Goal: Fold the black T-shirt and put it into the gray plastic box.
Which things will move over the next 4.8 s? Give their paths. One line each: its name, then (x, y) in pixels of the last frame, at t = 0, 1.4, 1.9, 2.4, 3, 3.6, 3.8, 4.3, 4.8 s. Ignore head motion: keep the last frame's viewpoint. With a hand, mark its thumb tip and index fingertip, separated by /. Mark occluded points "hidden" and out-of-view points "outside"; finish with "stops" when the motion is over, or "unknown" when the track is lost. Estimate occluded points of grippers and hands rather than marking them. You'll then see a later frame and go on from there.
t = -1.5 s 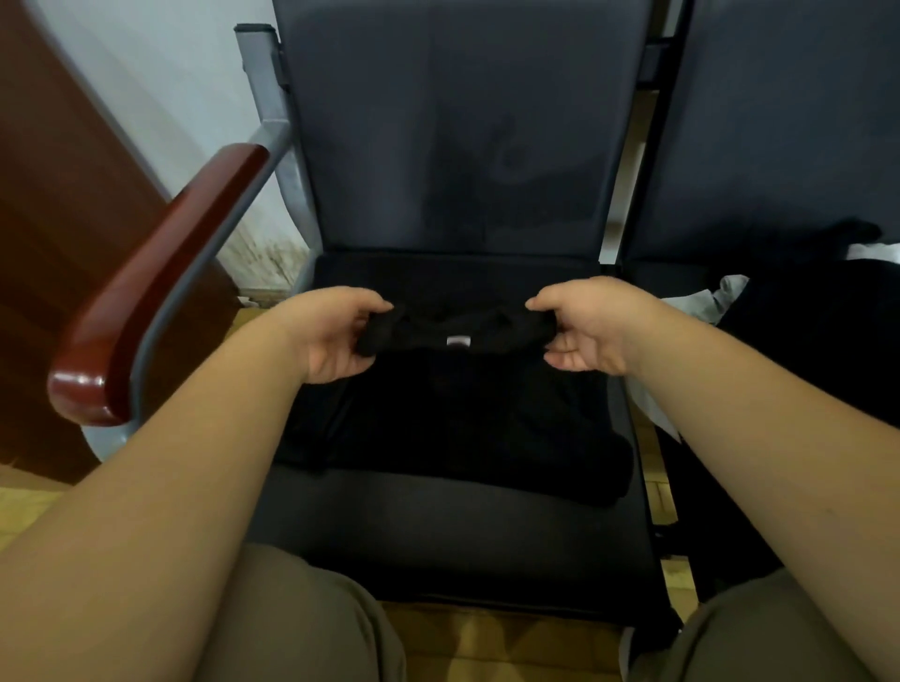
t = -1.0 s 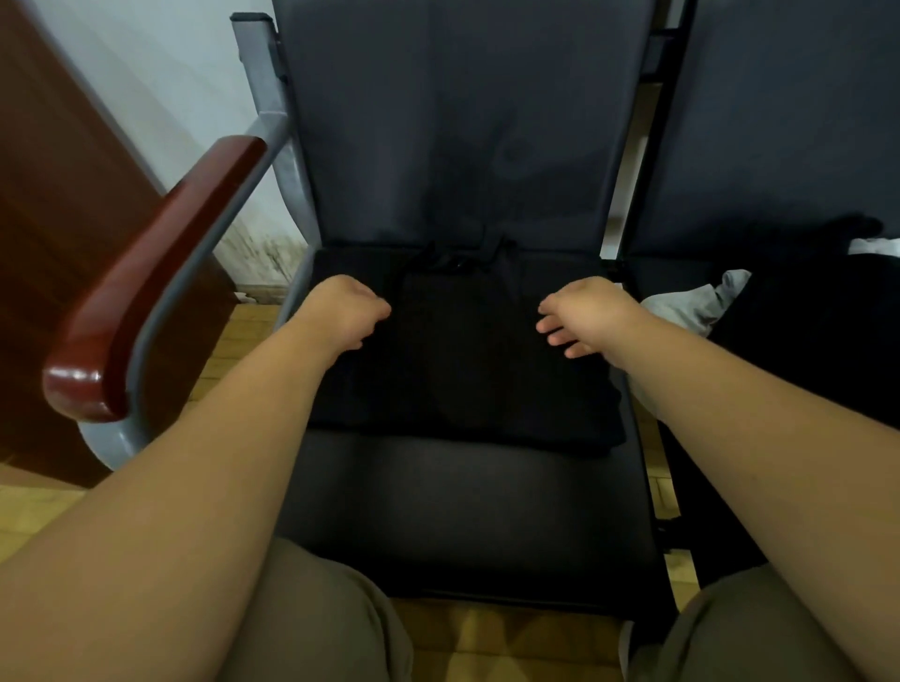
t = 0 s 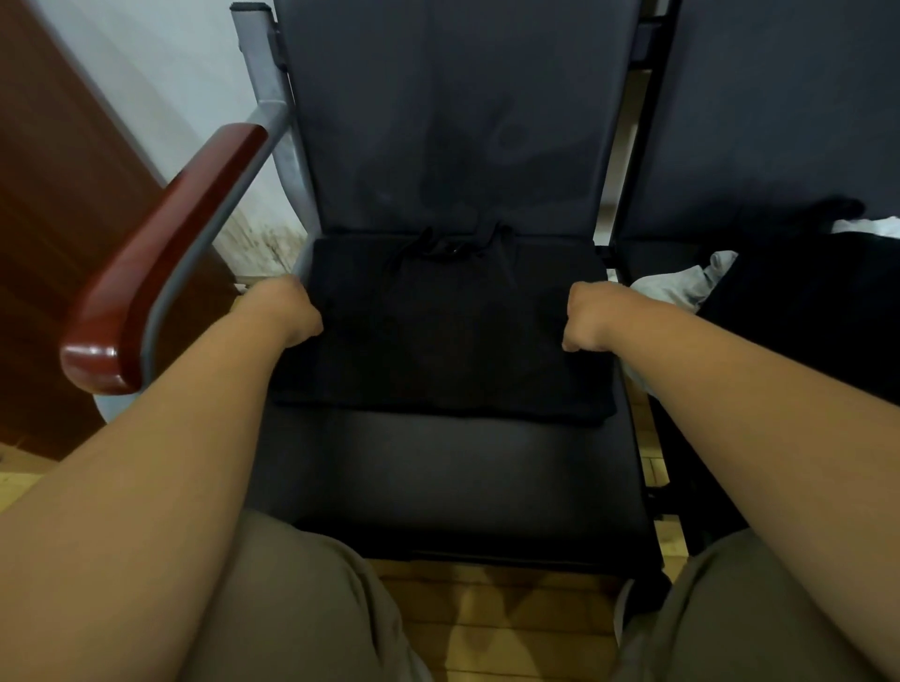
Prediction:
black T-shirt: (447, 328) (463, 408) (476, 397) (456, 396) (449, 390) (425, 396) (425, 396) (415, 408) (420, 402)
left hand: (313, 326)/(301, 317) (423, 401)/(408, 414) (416, 301)/(433, 291) (396, 277)/(391, 253) (350, 299)/(356, 293) (265, 364)/(268, 363) (277, 396)/(267, 388) (296, 424)/(279, 395) (295, 421)/(295, 412)
right hand: (569, 345)/(578, 321) (511, 406)/(523, 407) (515, 290)/(500, 287) (504, 308)/(488, 265) (501, 293)/(502, 271) (394, 300)/(384, 305) (347, 319)/(345, 331) (284, 321)/(305, 323) (303, 294)/(309, 283)

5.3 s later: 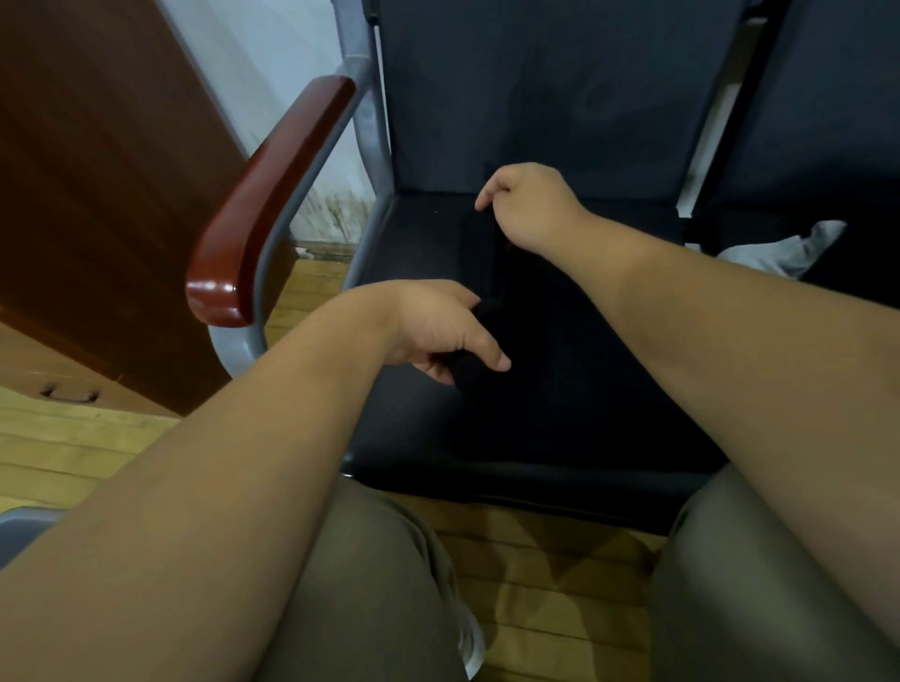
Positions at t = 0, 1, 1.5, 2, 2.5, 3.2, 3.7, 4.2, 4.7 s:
black T-shirt: (562, 352) (594, 350) (575, 333) (573, 309) (565, 308) (531, 310) (510, 320) stops
left hand: (502, 372)/(504, 346) (568, 362)/(549, 299) (499, 375)/(534, 278) (704, 412)/(647, 404) (645, 402)/(627, 401) (494, 343)/(525, 348) (507, 387)/(471, 377) (476, 367)/(456, 354) (447, 392)/(425, 400)
right hand: (513, 197)/(476, 213) (603, 224)/(582, 237) (661, 253)/(651, 262) (686, 283)/(694, 268) (680, 270)/(682, 263) (561, 206)/(540, 199) (511, 220)/(498, 214) (535, 211)/(526, 205) (511, 236)/(500, 215)

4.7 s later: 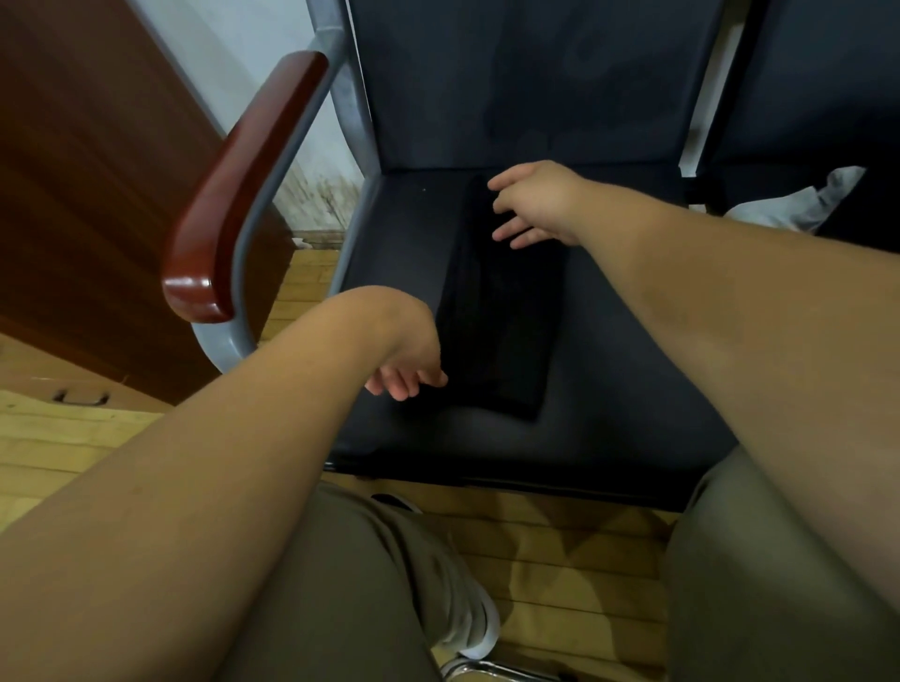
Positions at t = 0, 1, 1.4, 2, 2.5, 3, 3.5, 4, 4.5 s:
black T-shirt: (499, 302) (513, 302) (518, 291) (540, 291) (557, 336) (538, 348) (543, 357) (549, 362) (454, 340)
left hand: (440, 376)/(419, 386) (468, 384)/(492, 344) (502, 293)/(512, 287) (498, 301)/(510, 294) (511, 293)/(528, 283) (500, 310)/(488, 299) (500, 326)/(467, 303) (495, 351)/(482, 326) (378, 362)/(380, 335)
right hand: (500, 209)/(488, 188) (592, 340)/(576, 341) (555, 353)/(544, 301) (585, 280)/(581, 279) (615, 274)/(605, 267) (560, 290)/(564, 282) (558, 309)/(565, 286) (579, 314)/(594, 287) (506, 290)/(499, 262)

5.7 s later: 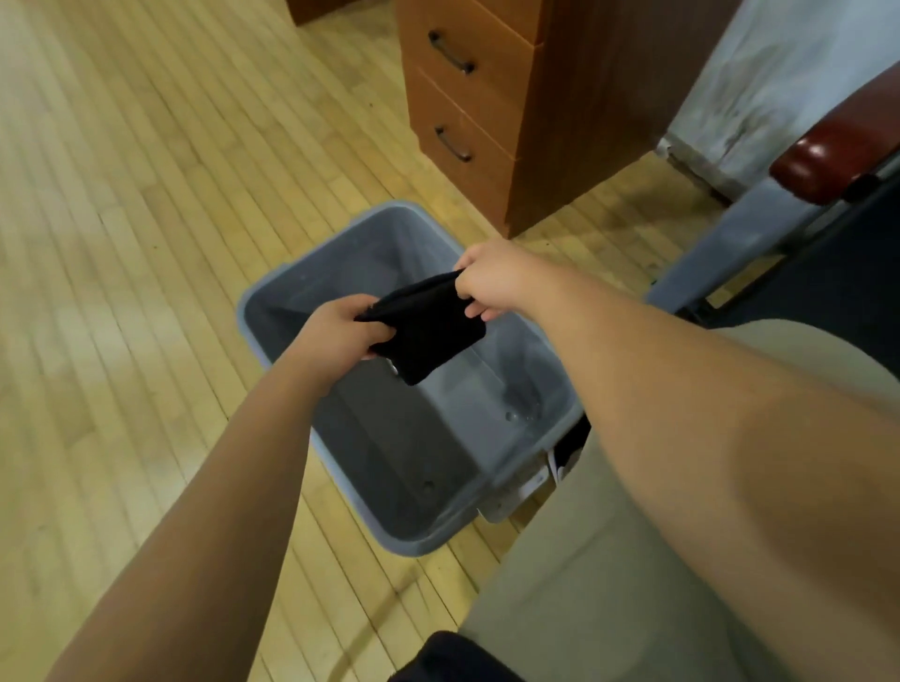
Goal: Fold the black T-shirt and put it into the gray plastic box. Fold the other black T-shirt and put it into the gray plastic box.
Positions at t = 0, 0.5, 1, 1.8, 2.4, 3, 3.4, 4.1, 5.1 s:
left hand: (385, 336)/(396, 323) (359, 296)/(349, 277) (432, 327)/(442, 327) (879, 275)/(865, 287) outside outside outside outside outside
right hand: (473, 286)/(461, 290) (441, 254)/(432, 218) (482, 284)/(477, 281) outside outside outside outside outside outside

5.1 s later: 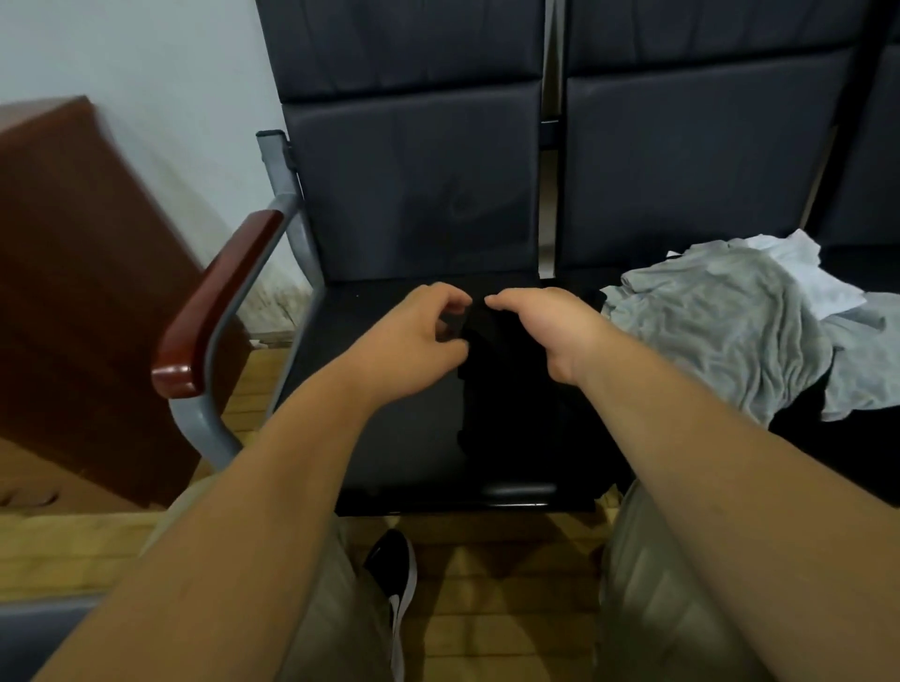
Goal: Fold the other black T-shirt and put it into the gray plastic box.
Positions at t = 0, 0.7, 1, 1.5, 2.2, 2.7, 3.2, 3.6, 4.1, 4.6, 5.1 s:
black T-shirt: (520, 394) (493, 380) (495, 377) (468, 350) (485, 391) (504, 388) (489, 436) (495, 531) (468, 437) (447, 479) (394, 462)
left hand: (465, 342)/(475, 309) (477, 270)/(467, 304) (474, 256)/(471, 286) (377, 218)/(398, 234) (443, 386)/(421, 336) (468, 383)/(463, 377) (467, 443)/(463, 450) (453, 449)/(464, 461) (391, 316)/(379, 334) (349, 344)/(335, 368) (263, 281)/(239, 308)
right hand: (484, 298)/(484, 309) (486, 310)/(474, 304) (494, 331)/(491, 334) (523, 338)/(524, 347) (573, 307)/(567, 317) (552, 365)/(544, 372) (515, 398)/(507, 407) (519, 478)/(505, 490) (548, 313)/(553, 324) (550, 320)/(552, 333) (534, 264)/(555, 282)

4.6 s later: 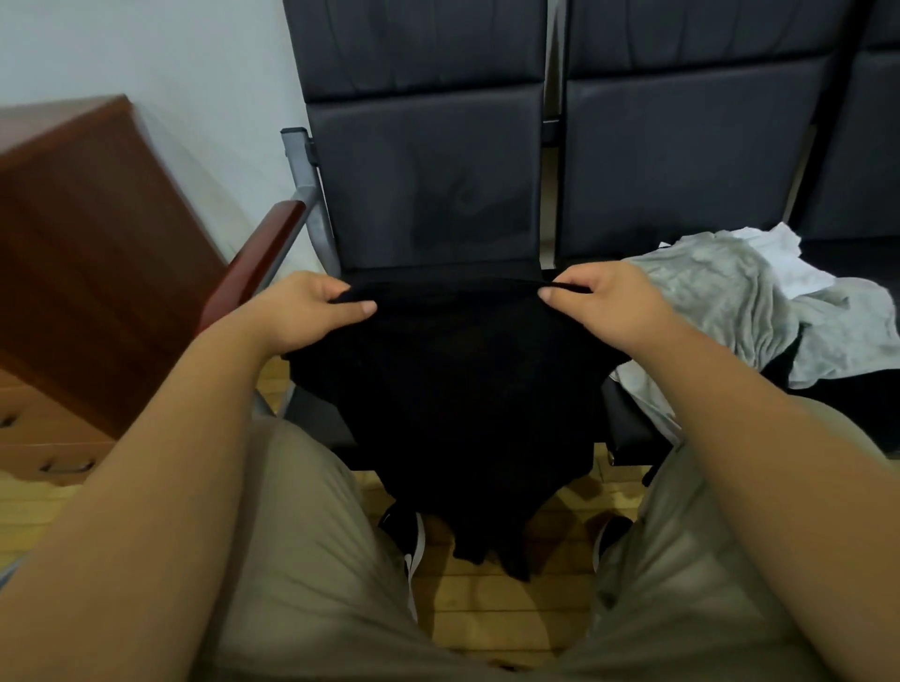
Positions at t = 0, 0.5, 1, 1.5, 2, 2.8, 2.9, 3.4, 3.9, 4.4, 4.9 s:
black T-shirt: (461, 401) (425, 376) (429, 367) (435, 369) (441, 384) (443, 393) (443, 394) (450, 385) (446, 383) (448, 377) (445, 373)
left hand: (377, 306)/(364, 327) (312, 247)/(289, 272) (298, 222)/(291, 233) (348, 266)/(329, 282) (370, 287)/(351, 297) (378, 334)/(361, 308) (383, 342)/(370, 318) (392, 320)/(376, 299) (393, 330)/(372, 305) (396, 332)/(377, 304) (382, 331)/(364, 302)
right hand: (547, 288)/(548, 300) (533, 236)/(551, 252) (506, 191)/(536, 212) (496, 257)/(516, 273) (488, 275)/(506, 286) (477, 320)/(481, 303) (474, 327)/(482, 305) (476, 312)/(487, 290) (468, 325)/(474, 297) (459, 325)/(469, 296) (453, 313)/(464, 288)

